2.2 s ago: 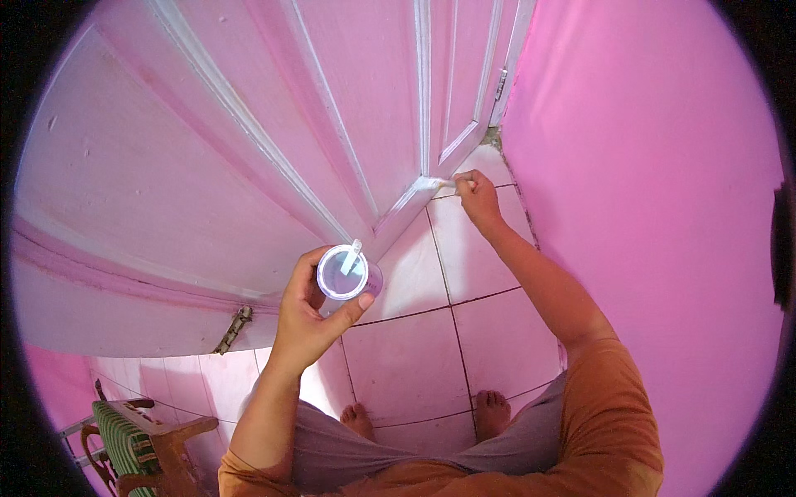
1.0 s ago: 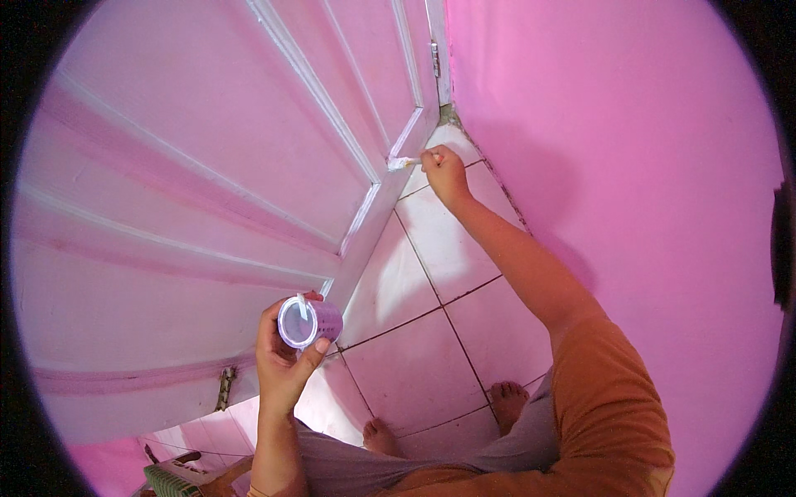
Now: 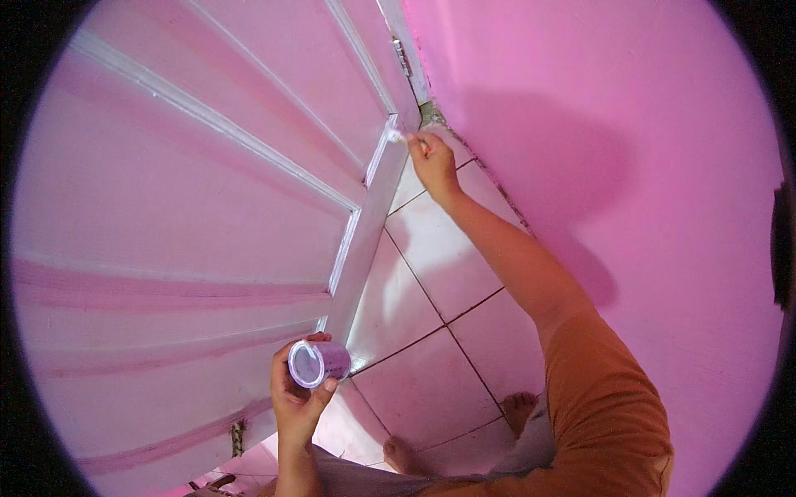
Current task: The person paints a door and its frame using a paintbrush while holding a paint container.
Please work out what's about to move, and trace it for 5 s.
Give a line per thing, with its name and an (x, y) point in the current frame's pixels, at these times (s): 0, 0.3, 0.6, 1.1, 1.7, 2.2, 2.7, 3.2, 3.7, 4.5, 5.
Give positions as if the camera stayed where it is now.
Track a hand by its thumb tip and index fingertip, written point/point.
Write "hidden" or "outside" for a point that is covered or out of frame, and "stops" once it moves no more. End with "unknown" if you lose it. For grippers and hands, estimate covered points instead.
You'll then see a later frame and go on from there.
small purple paint can with stirring stick: (318, 363) (314, 367) (314, 377) (309, 395) (314, 397) (309, 408) (309, 409) (308, 409) (315, 406) (311, 407) (309, 418)
wooden paintbrush with red tip: (409, 139) (431, 130) (420, 112) (436, 132) (437, 128) (434, 120) (419, 98) (442, 121) (446, 132) (444, 122) (424, 142)
left hand: (340, 380)/(304, 341) (336, 385)/(299, 346) (332, 395)/(298, 357) (329, 412)/(293, 374) (334, 416)/(294, 377) (323, 424)/(287, 391) (326, 425)/(289, 389) (322, 429)/(288, 392) (331, 425)/(296, 386) (331, 430)/(291, 389) (331, 438)/(291, 397)
right hand: (417, 133)/(420, 134) (433, 129)/(435, 134) (428, 107)/(425, 123) (442, 129)/(440, 143) (438, 122)/(434, 131) (432, 120)/(431, 128) (429, 88)/(425, 105) (441, 116)/(441, 127) (448, 126)/(446, 141) (447, 120)/(446, 128) (430, 135)/(427, 145)

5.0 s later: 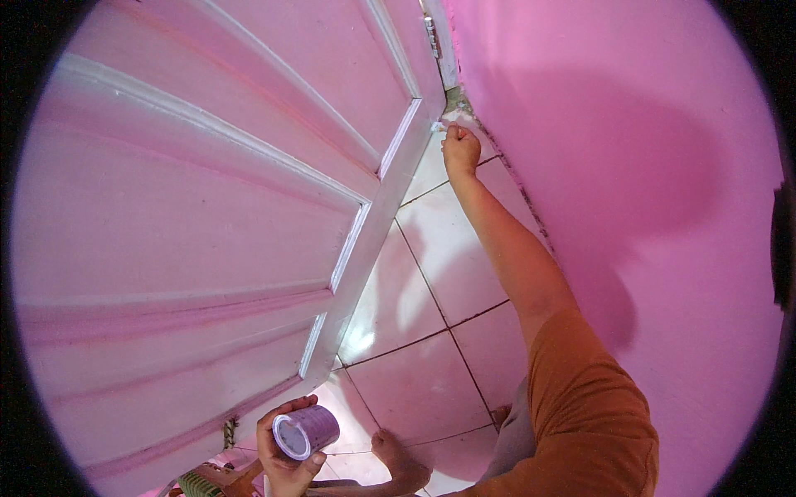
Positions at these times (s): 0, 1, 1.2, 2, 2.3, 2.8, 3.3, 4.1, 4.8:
small purple paint can with stirring stick: (305, 431) (308, 459) (317, 441) (305, 435) (308, 426) (304, 429) (303, 435) hidden hidden
wooden paintbrush with red tip: (445, 129) (467, 118) (439, 131) (450, 123) (434, 127) (428, 147) (435, 153) (423, 147) (412, 230)
left hand: (326, 453)/(286, 407) (330, 484)/(280, 432) (336, 465)/(287, 414) (321, 456)/(283, 409) (322, 448)/(287, 401) (318, 452)/(282, 402) (316, 455)/(283, 410) unknown
right hand: (452, 123)/(448, 133) (469, 116)/(467, 124) (451, 119)/(446, 128) (463, 112)/(457, 126) (448, 117)/(440, 132) (442, 130)/(436, 146) (446, 142)/(441, 157) (446, 130)/(443, 148) (420, 234)/(410, 223)

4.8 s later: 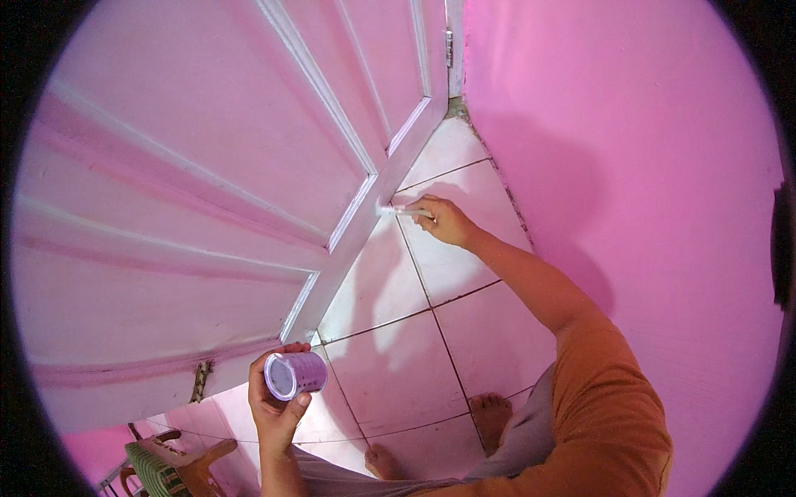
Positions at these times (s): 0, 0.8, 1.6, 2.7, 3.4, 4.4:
small purple paint can with stirring stick: hidden (295, 375) (294, 374) (298, 385) (229, 426) hidden
wooden paintbrush with red tip: (408, 211) (409, 204) (400, 221) (441, 152) hidden hidden
right hand: (415, 215)/(407, 205) (426, 206)/(417, 195) (414, 221)/(404, 212) (445, 175)/(442, 161) (379, 341)/(375, 327) outside

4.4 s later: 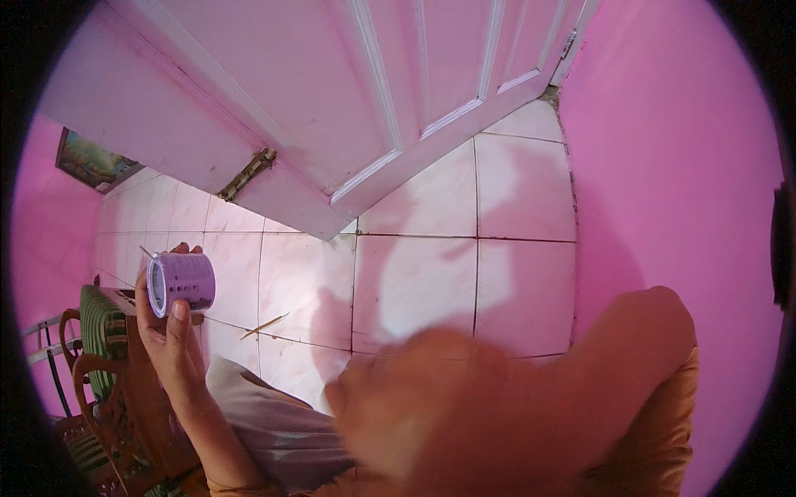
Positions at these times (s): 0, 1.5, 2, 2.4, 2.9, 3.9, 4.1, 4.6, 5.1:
small purple paint can with stirring stick: hidden (162, 287) (159, 287) (169, 281) (175, 281) (279, 282) (285, 281) (274, 265) (261, 260)
wooden paintbrush with red tip: hidden (374, 207) (409, 176) (393, 200) (341, 198) (268, 283) (276, 285) (286, 219) (286, 210)
right hand: (389, 408)/(393, 381) (387, 211)/(385, 204) (416, 181)/(420, 176) (402, 205)/(405, 199) (360, 207)/(359, 193) (282, 294)/(291, 276) (278, 296)/(281, 276) (294, 193)/(304, 194) (310, 171)/(314, 183)

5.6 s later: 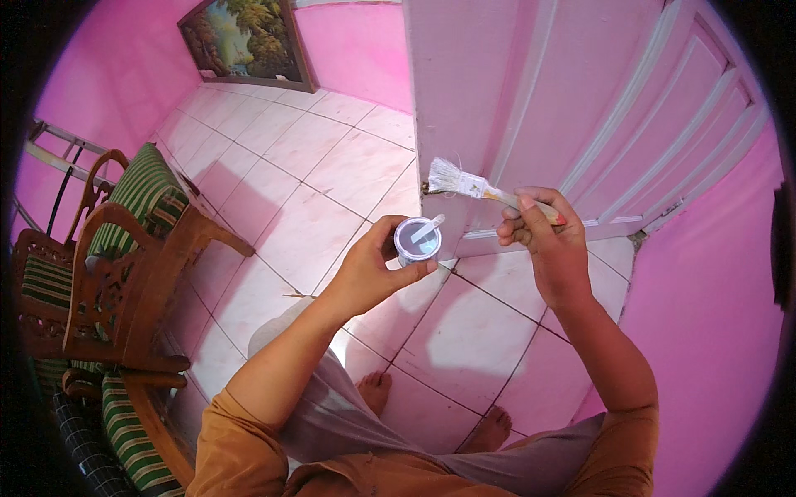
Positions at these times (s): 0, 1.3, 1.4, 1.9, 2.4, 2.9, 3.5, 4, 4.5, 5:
small purple paint can with stirring stick: (418, 241) (386, 235) (387, 235) (390, 235) (390, 234) (385, 230) (372, 226) (359, 222) (362, 223) (382, 237)
wooden paintbrush with red tip: (493, 193) (488, 198) (518, 200) (523, 191) (498, 174) (470, 203) (441, 177) (476, 199) (462, 241) (507, 251)
left hand: (435, 268)/(417, 227) (404, 260)/(388, 218) unknown
right hand: (524, 197)/(515, 197) (493, 226)/(499, 211) (519, 228)/(527, 213) (529, 217)/(538, 200) (508, 214)/(519, 190) (481, 234)/(484, 216) (456, 228)/(448, 202) (492, 240)/(501, 225) (468, 264)/(471, 249) (511, 263)/(515, 254)

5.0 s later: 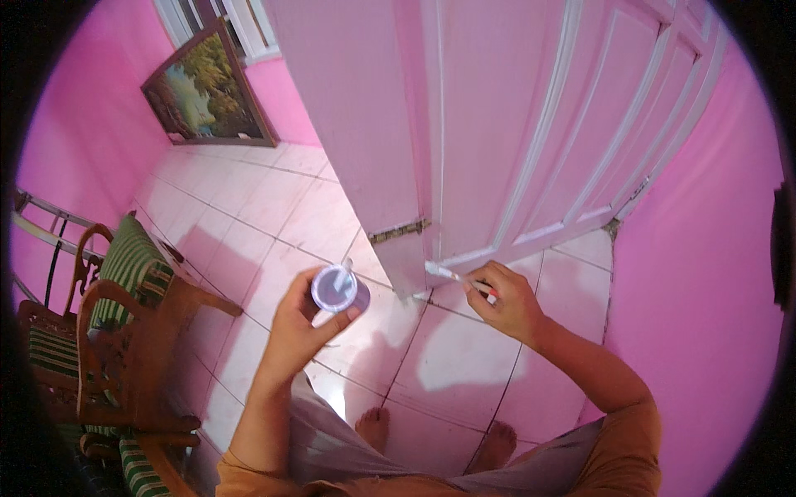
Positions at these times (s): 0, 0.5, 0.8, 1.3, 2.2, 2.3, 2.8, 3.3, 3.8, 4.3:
small purple paint can with stirring stick: (340, 291) (376, 291) (387, 293) (380, 294) (374, 297) (371, 301) (368, 301) (366, 301) stops
wooden paintbrush with red tip: (464, 280) (487, 231) (465, 219) (468, 171) (483, 50) (462, 115) (452, 231) (487, 239) (450, 271) (460, 269)
left hand: (357, 312)/(337, 272) (395, 318)/(375, 272) (405, 321)/(385, 272) (398, 321)/(379, 272) (393, 328)/(374, 274) (390, 329)/(371, 275) unknown
right hand: (469, 290)/(473, 281) (498, 242)/(502, 230) (471, 234)/(475, 222) (469, 184)/(475, 167) (525, 89)/(529, 69) (487, 146)/(493, 128) (461, 249)/(465, 237) (496, 241)/(504, 235) (454, 283)/(452, 275) (460, 282)/(462, 272)

